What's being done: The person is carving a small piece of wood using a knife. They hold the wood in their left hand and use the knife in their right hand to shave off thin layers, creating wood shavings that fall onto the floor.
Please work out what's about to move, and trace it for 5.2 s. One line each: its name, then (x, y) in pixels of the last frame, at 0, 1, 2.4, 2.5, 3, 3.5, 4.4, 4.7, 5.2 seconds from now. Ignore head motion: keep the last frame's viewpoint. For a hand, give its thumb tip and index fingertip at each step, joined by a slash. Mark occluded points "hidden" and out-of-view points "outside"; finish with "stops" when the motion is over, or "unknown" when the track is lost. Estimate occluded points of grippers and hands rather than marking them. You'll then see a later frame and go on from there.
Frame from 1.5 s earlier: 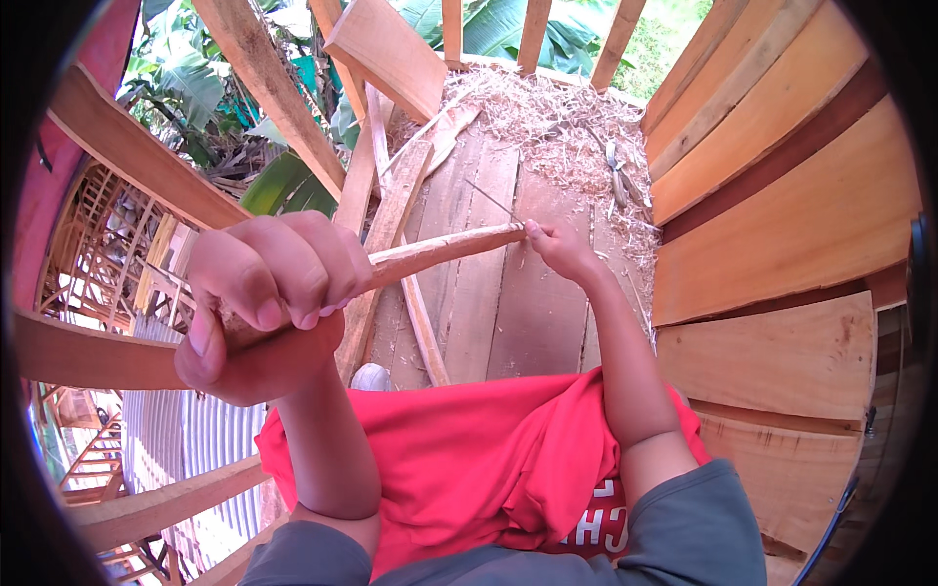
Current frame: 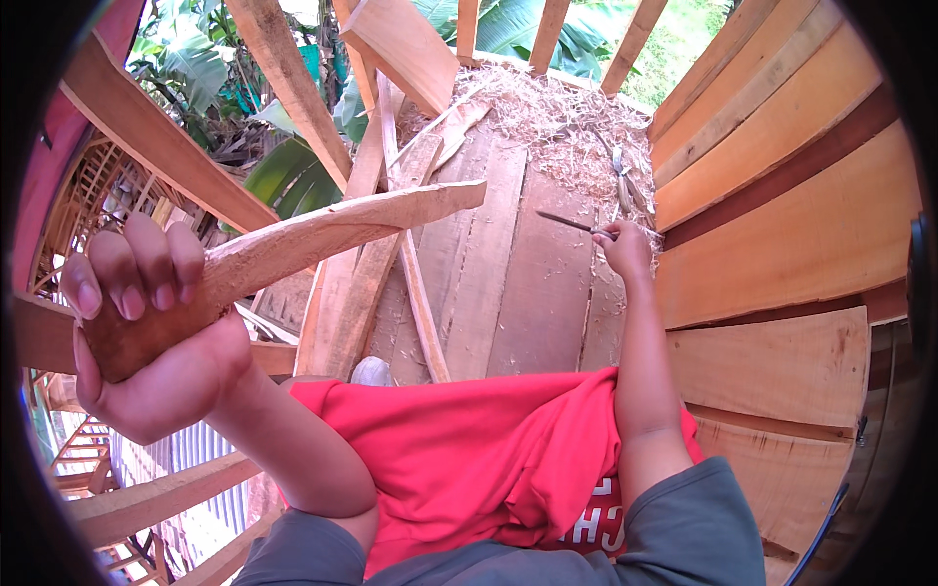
tapered piece of wood: (293, 242) (286, 246) (280, 239) (272, 237) (268, 242) (268, 253) (222, 316) (224, 330) (215, 374)
small knife: (579, 226) (504, 317) (512, 254) (507, 272) (478, 292) (467, 290) (468, 281) (467, 275) (467, 266)
left hand: (93, 347)/(98, 313) (92, 351)/(92, 312) (93, 361)/(88, 320) (90, 369)/(84, 329) (88, 364)/(86, 322) (83, 387)/(78, 336) (78, 445)/(65, 397) (78, 457)/(65, 409) (81, 488)/(66, 445)
right hand: (592, 245)/(600, 239) (533, 311)/(528, 297) (541, 262)/(541, 259) (528, 281)/(527, 284) (483, 315)/(486, 316) (466, 328)/(479, 293) (465, 304)/(463, 295) (463, 297)/(468, 281) (465, 292)/(470, 281)

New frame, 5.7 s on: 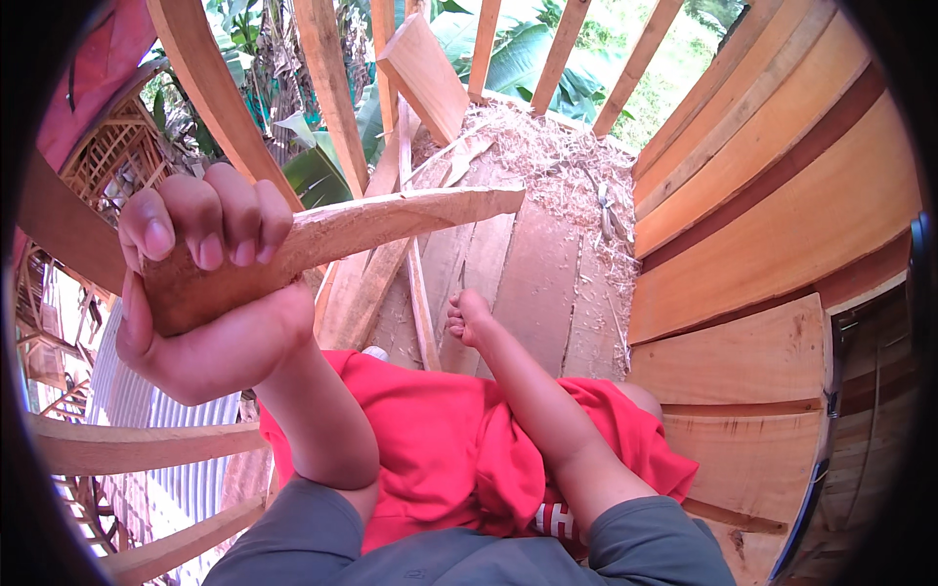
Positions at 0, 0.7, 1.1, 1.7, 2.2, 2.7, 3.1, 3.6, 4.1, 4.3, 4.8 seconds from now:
tapered piece of wood: (334, 231) (312, 236) (275, 237) (285, 239) (285, 238) (277, 238) (268, 230) (258, 222) (259, 214) stops
small knife: (463, 281) (470, 265) (489, 249) (473, 284) (473, 261) (501, 262) (508, 299) (504, 285) (490, 252) (518, 214) (512, 213)
left hand: (124, 303)/(157, 238) (114, 309)/(139, 267) (104, 306)/(117, 270) (100, 322)/(111, 281) stops
right hand: (461, 297)/(454, 302) (470, 272)/(465, 288) (488, 263)/(480, 281) (473, 302)/(470, 299) (472, 271)/(466, 280) (508, 266)/(504, 282) (535, 294)/(528, 280) (529, 267)/(526, 260) (516, 251)/(516, 244) (531, 231)/(532, 225) (528, 231)/(528, 230)

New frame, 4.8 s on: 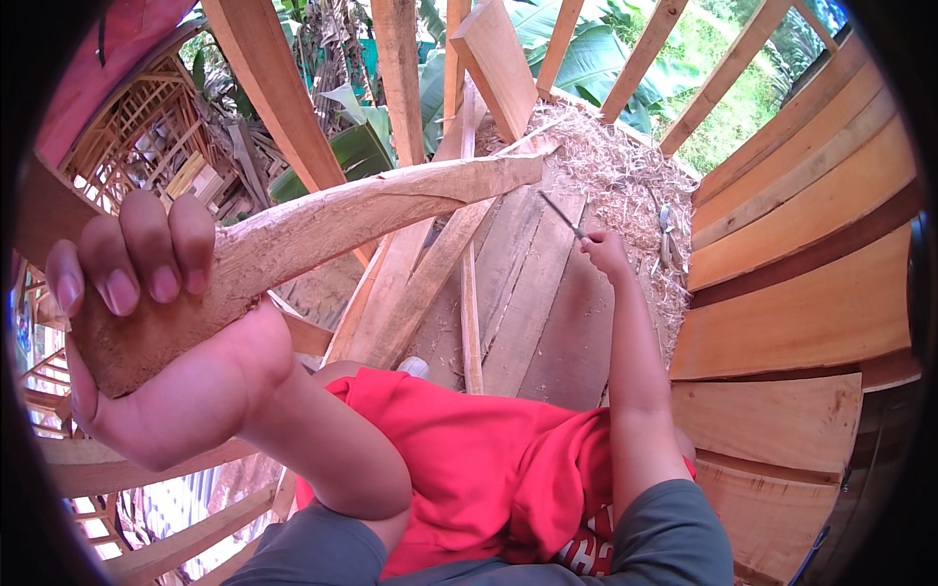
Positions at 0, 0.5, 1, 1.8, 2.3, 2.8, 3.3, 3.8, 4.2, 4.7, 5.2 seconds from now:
tapered piece of wood: (298, 236) (300, 235) (302, 235) (316, 234) (336, 225) (348, 225) (342, 228) (335, 231) (299, 237) (287, 238) (291, 235)
small knife: (569, 223) (551, 236) (565, 220) (558, 242) (574, 254) (596, 229) (613, 221) (604, 216) (547, 264) stops
left hand: (96, 370)/(87, 301) (99, 375)/(87, 301) (103, 364)/(92, 297) (111, 344)/(101, 280) (114, 349)/(109, 265) (119, 345)/(117, 258) (123, 338)/(116, 264) (116, 342)/(110, 271) (107, 352)/(99, 287) (98, 343)/(94, 281) (99, 340)/(95, 272)
right hand: (583, 245)/(583, 243) (577, 248)/(576, 241) (576, 239)/(577, 234) (584, 255)/(582, 244) (599, 262)/(598, 247) (611, 255)/(613, 243) (617, 248)/(621, 235) (614, 232)/(622, 232) (564, 280)/(561, 291) (558, 282)/(557, 293) (556, 283)/(557, 293)

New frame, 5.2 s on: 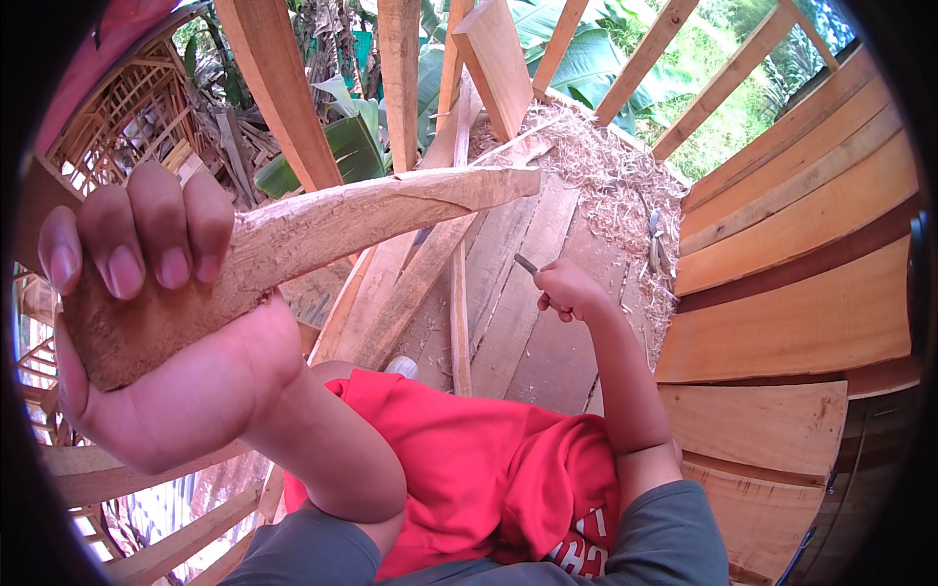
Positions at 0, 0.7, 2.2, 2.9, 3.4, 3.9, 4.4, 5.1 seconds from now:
tapered piece of wood: (298, 236) (300, 236) (309, 235) (315, 235) (319, 235) (300, 237) stops
small knife: (531, 268) (525, 264) (546, 258) (557, 255) (550, 257) (549, 251) (527, 263) (513, 287)
right hand: (546, 285)/(546, 295) (526, 283)/(526, 288) (562, 263)/(560, 270) (573, 259)/(571, 266) (569, 263)/(565, 268) (569, 247)/(560, 252) (551, 275)/(551, 268) (528, 237)/(528, 236)

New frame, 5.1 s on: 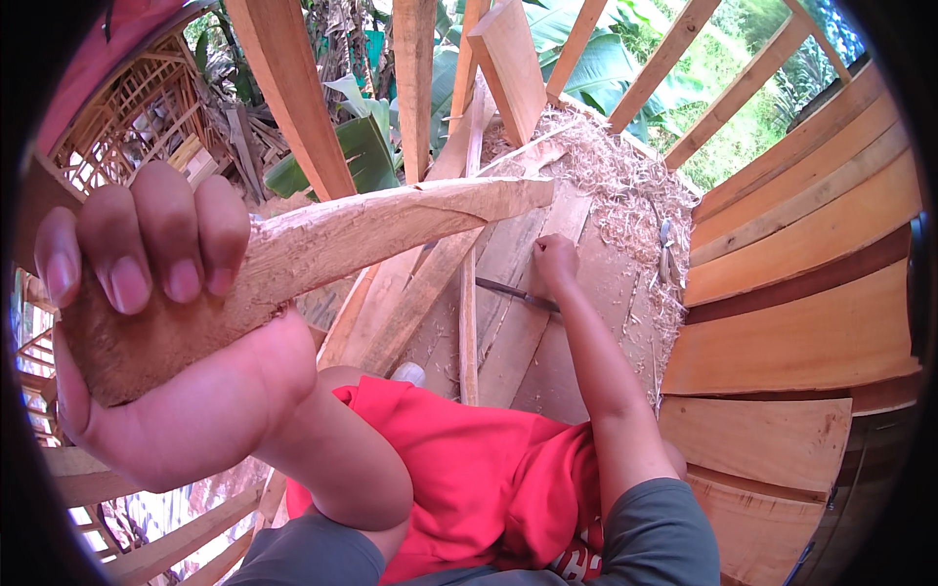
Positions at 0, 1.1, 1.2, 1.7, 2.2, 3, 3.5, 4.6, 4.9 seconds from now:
tapered piece of wood: (308, 248) (321, 250) (319, 253) (422, 277) (618, 321) (657, 327) (666, 334) (701, 372) (692, 363)
small knife: (519, 294) (519, 294) (519, 294) (616, 283) (584, 275) (552, 263) (572, 273) (600, 296) (594, 297)
left hand: (84, 372)/(76, 291) (76, 375)/(85, 282) (70, 373)/(78, 289) (131, 295)/(224, 186) (500, 263)/(550, 245) (544, 325)/(580, 304) (569, 372)/(601, 353) (672, 455)/(622, 444) (667, 437)/(607, 436)
right hand: (539, 244)/(539, 243) (584, 205)/(588, 201) (548, 288)/(557, 268) (624, 305)/(628, 306) (594, 301)/(587, 317) (587, 281)/(578, 294) (592, 290)/(586, 304) (605, 305)/(604, 319) (610, 321)/(609, 333)

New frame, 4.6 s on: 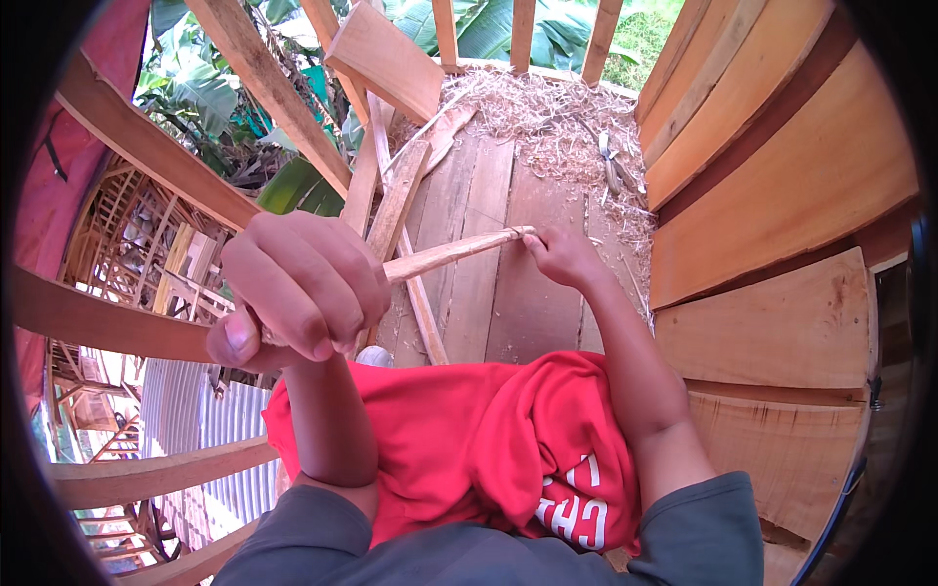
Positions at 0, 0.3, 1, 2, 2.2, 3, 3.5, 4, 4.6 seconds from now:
tapered piece of wood: (403, 267) (391, 261) (370, 249) (374, 234) (367, 239) (376, 240) (365, 240) (359, 235) (378, 234)
small knife: (516, 231) (495, 230) (453, 229) (478, 208) (450, 218) (458, 220) (444, 220) stops
left hand: (235, 335)/(318, 352) (236, 322)/(298, 345) (211, 291)/(252, 295) (194, 275)/(256, 260) (207, 280)/(260, 276) (221, 278)/(274, 297) (213, 271)/(254, 285) (184, 267)/(233, 258) (197, 288)/(263, 259)
right hand: (521, 238)/(534, 252) (522, 251)/(534, 264) (486, 239)/(504, 257) (496, 224)/(504, 243) (480, 233)/(491, 251) (495, 236)/(504, 254) (492, 236)/(511, 250) (483, 239)/(504, 255) (468, 231)/(484, 253)

